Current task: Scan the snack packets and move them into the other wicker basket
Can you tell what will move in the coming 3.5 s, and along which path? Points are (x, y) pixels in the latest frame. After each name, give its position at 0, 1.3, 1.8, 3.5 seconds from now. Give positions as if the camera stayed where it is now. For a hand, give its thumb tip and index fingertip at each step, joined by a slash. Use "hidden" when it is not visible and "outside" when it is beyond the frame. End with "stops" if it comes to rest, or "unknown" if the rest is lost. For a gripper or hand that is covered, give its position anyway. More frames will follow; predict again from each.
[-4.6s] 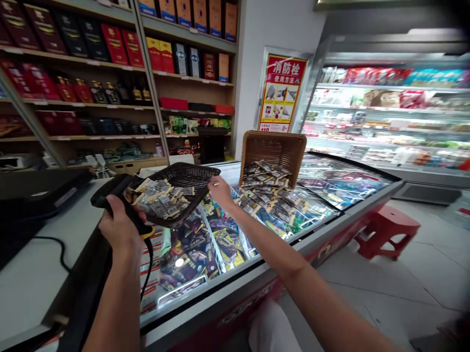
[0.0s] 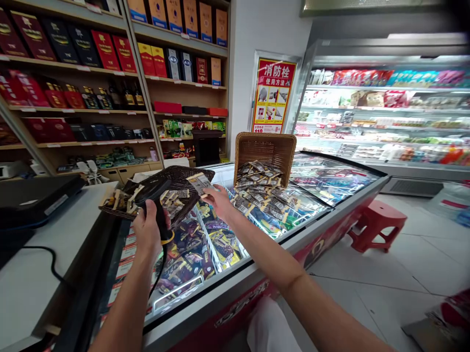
black barcode scanner: (155, 200) (196, 208) (198, 209) (134, 198)
clear snack packet with tan ends: (201, 184) (227, 191) (228, 191) hidden
left hand: (152, 197)/(159, 207) (197, 212)/(194, 224) (199, 212)/(196, 227) (131, 192)/(140, 207)
right hand: (201, 190)/(211, 185) (229, 188)/(230, 190) (230, 188)/(231, 189) unknown

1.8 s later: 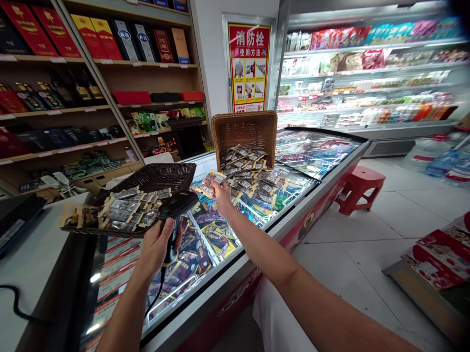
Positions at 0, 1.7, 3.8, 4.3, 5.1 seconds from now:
black barcode scanner: (175, 213) (89, 217) (178, 214) (161, 212) (74, 225)
left hand: (175, 217)/(177, 232) (80, 211)/(103, 224) (180, 218)/(179, 232) (166, 214)/(166, 222) (65, 221)/(92, 231)

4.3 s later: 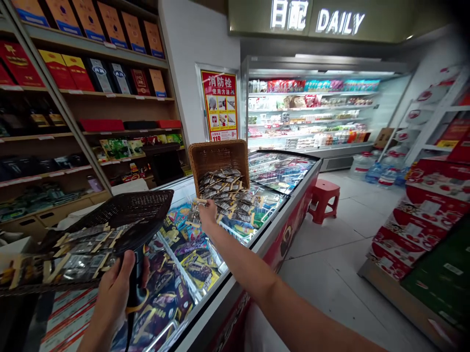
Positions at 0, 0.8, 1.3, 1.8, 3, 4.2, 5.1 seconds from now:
black barcode scanner: (137, 248) (19, 282) (41, 273) (82, 257) (144, 247) (19, 280) (151, 249)
clear snack packet with tan ends: hidden hidden hidden (168, 210) (199, 206) hidden hidden
left hand: (142, 250)/(141, 260) (8, 278)/(43, 287) (30, 270)/(61, 281) (80, 256)/(98, 267) (145, 251)/(145, 269) (8, 280)/(42, 287) (153, 251)/(157, 268)
right hand: (199, 202)/(201, 200) (131, 234)/(128, 229) (93, 250)/(99, 241) (160, 220)/(169, 208) (203, 205)/(201, 204) (85, 248)/(93, 246) (197, 205)/(201, 201)

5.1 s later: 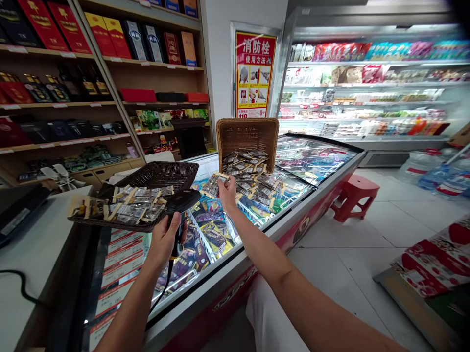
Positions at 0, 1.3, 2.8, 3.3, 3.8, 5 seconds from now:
black barcode scanner: (179, 209) (158, 206) (128, 209) (177, 210) (179, 210) hidden
clear snack packet with tan ends: (214, 185) (237, 178) hidden hidden hidden hidden
clear snack packet with tan ends: hidden hidden (200, 181) (218, 187) (217, 187) hidden
left hand: (181, 211)/(182, 226) (160, 205)/(165, 215) (124, 205)/(139, 215) (182, 213)/(177, 225) (184, 214)/(177, 227) unknown
right hand: (219, 179)/(222, 176) (241, 176)/(249, 173) (198, 177)/(202, 177) (220, 183)/(228, 178) (219, 183)/(226, 178) (213, 188)/(214, 178)

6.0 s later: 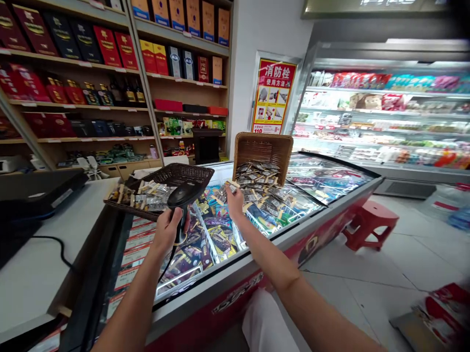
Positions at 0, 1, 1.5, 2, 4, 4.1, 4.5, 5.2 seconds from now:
black barcode scanner: (182, 201) (199, 207) (206, 208) (195, 204) (156, 199) (161, 197) (184, 189) (193, 199)
clear snack packet with tan ends: hidden hidden hidden hidden (217, 192) (218, 193) (215, 192) (231, 182)
left hand: (182, 207)/(185, 218) (200, 211)/(198, 223) (209, 215)/(203, 229) (198, 208)/(193, 220) (158, 200)/(160, 213) (164, 199)/(163, 212) (190, 202)/(176, 196) (188, 195)/(199, 205)
right hand: (227, 185)/(229, 193) (231, 184)/(231, 193) (235, 183)/(237, 193) (240, 185)/(239, 192) (220, 188)/(222, 188) (219, 190)/(226, 188) (214, 189)/(217, 189) (233, 176)/(235, 179)

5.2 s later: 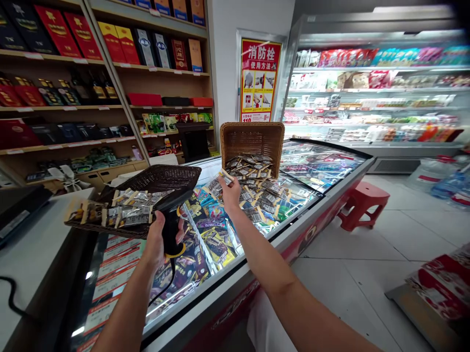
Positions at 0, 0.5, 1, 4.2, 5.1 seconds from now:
black barcode scanner: (170, 211) (186, 212) (112, 206) (183, 208) (167, 203)
clear snack packet with tan ends: hidden hidden hidden (215, 185) (238, 174)
left hand: (162, 209)/(182, 215) (185, 213)/(190, 222) (122, 197)/(119, 226) (186, 215)/(181, 232) (172, 209)/(172, 223)
right hand: (220, 176)/(223, 178) (222, 175)/(225, 177) (241, 186)/(249, 181) (220, 180)/(221, 178) (237, 175)/(245, 172)

